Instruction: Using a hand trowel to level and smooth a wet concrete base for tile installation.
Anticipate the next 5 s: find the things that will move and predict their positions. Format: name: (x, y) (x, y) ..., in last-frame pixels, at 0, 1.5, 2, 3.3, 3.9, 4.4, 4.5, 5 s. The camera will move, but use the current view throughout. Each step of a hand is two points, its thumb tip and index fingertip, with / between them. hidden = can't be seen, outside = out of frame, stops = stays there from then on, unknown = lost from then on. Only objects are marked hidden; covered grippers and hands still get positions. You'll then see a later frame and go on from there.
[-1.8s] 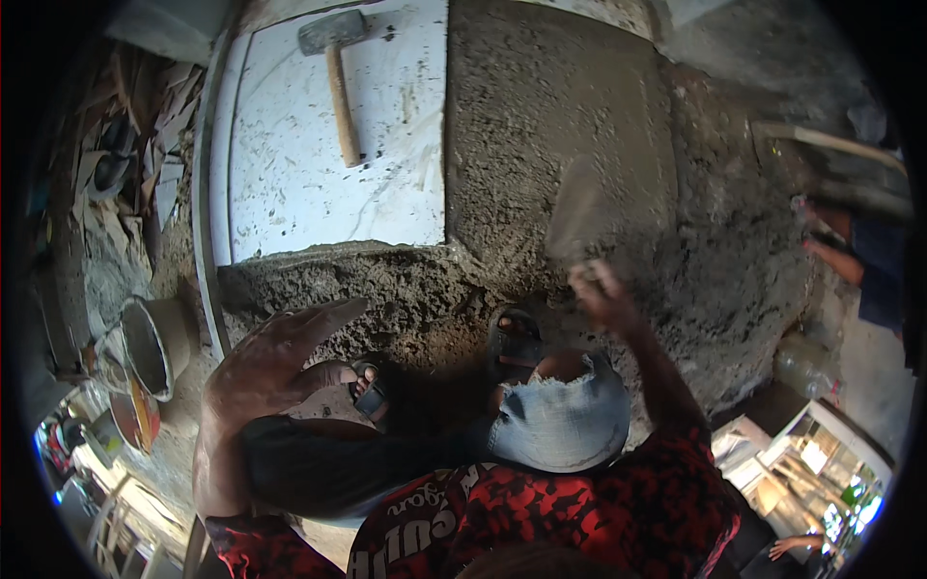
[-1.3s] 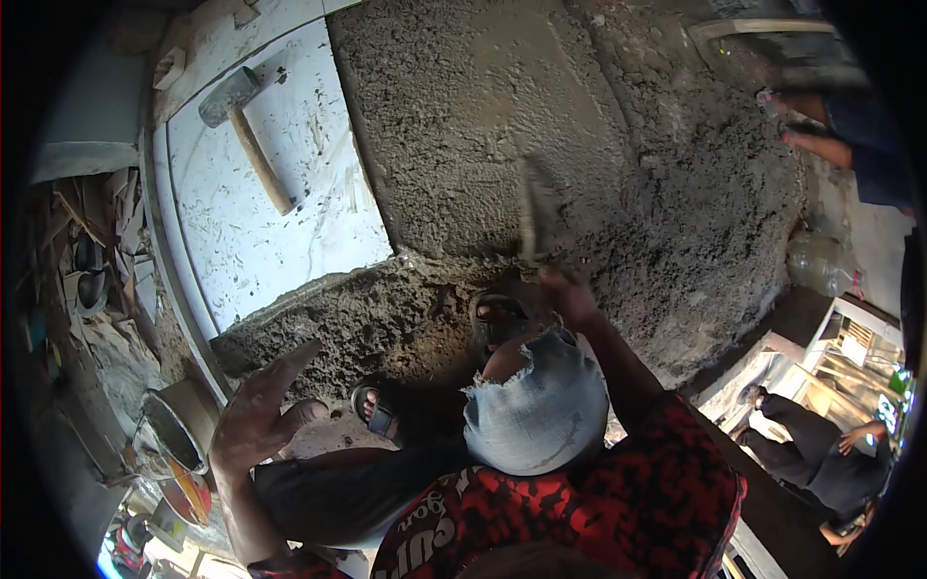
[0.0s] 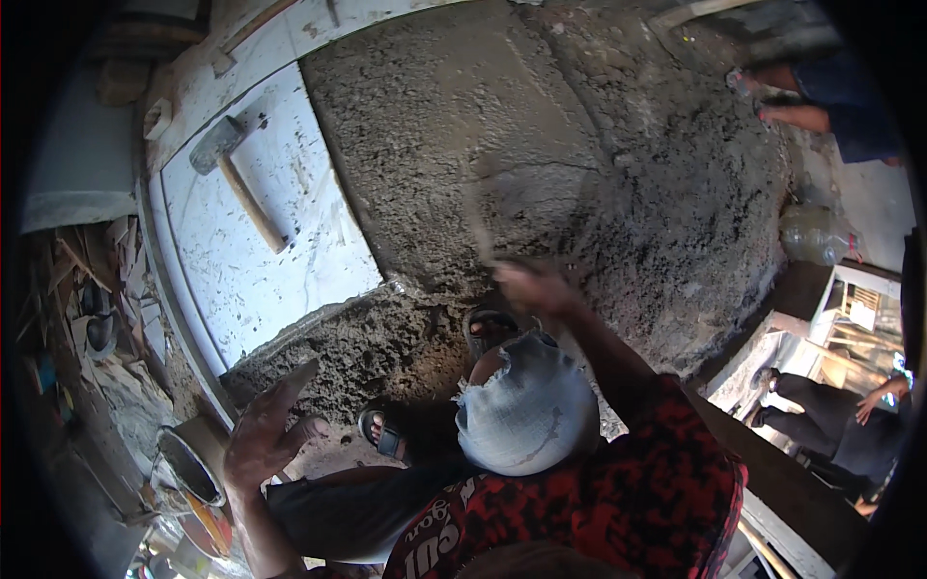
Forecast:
wooden-handled metal trowel: (482, 239) (544, 168) (516, 60) (513, 59) (480, 75) (432, 55) (488, 56) (382, 130)
right hand: (510, 275)/(500, 265) (539, 171)/(533, 173) (490, 66)/(486, 69) (517, 78)/(513, 84) (487, 93)/(483, 100) (446, 73)/(445, 80) (489, 75)/(485, 81) (403, 140)/(404, 145)

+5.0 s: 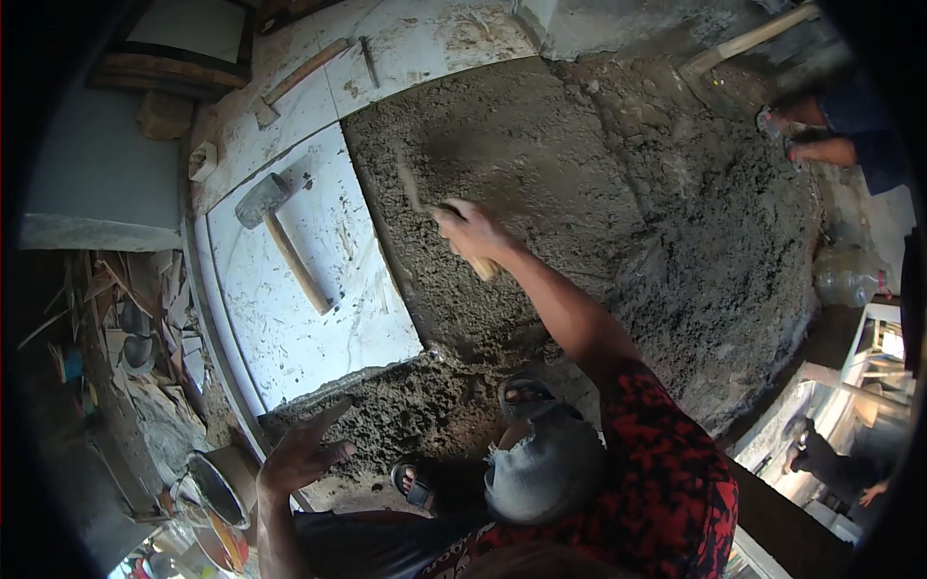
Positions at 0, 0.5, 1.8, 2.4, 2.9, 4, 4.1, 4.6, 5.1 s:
wooden-handled metal trowel: (420, 200) (589, 212) (581, 225) (503, 153) (565, 159) (601, 264) (628, 276) (639, 275) (639, 297)
left hand: (357, 451)/(341, 403) (357, 469)/(344, 416) (353, 494)/(338, 441) (359, 493)/(341, 437) (357, 486)/(341, 428) (358, 498)/(340, 438) stops
right hand: (441, 212)/(443, 215) (575, 235)/(568, 234) (587, 263)/(589, 258) (507, 192)/(512, 189) (555, 187)/(558, 187) (600, 296)/(604, 284) (615, 309)/(620, 297) (625, 303)/(626, 295) (621, 325)/(619, 318)

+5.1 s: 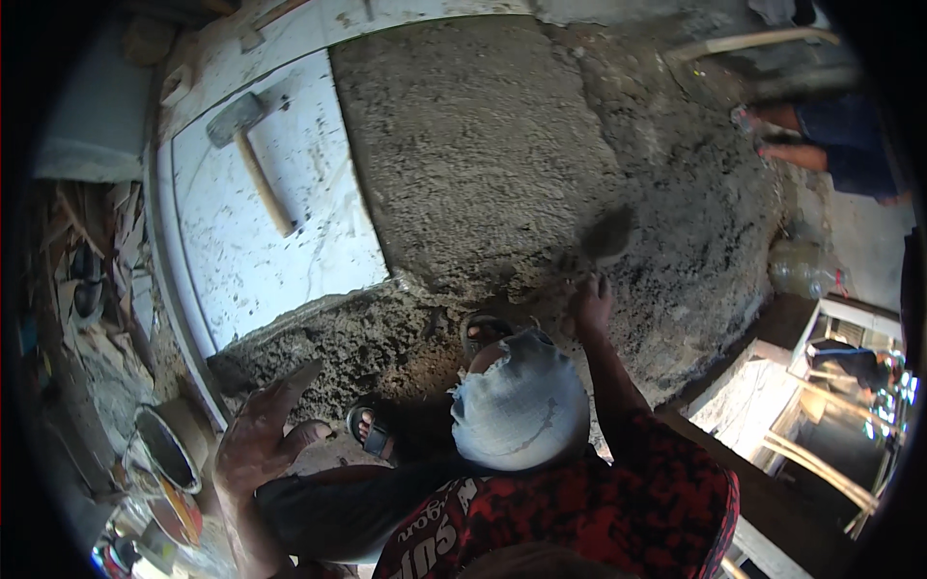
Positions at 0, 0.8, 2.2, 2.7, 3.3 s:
wooden-handled metal trowel: (604, 246) (583, 196) (485, 260) (449, 284) (447, 209)
left hand: (329, 434)/(307, 365) (330, 435)/(307, 367) (344, 439)/(328, 365) (346, 446)/(328, 371) (344, 450)/(322, 371)
right hand: (585, 271)/(583, 265) (586, 244)/(592, 225) (513, 362)/(508, 341) (503, 370)/(496, 344) (486, 247)/(488, 228)

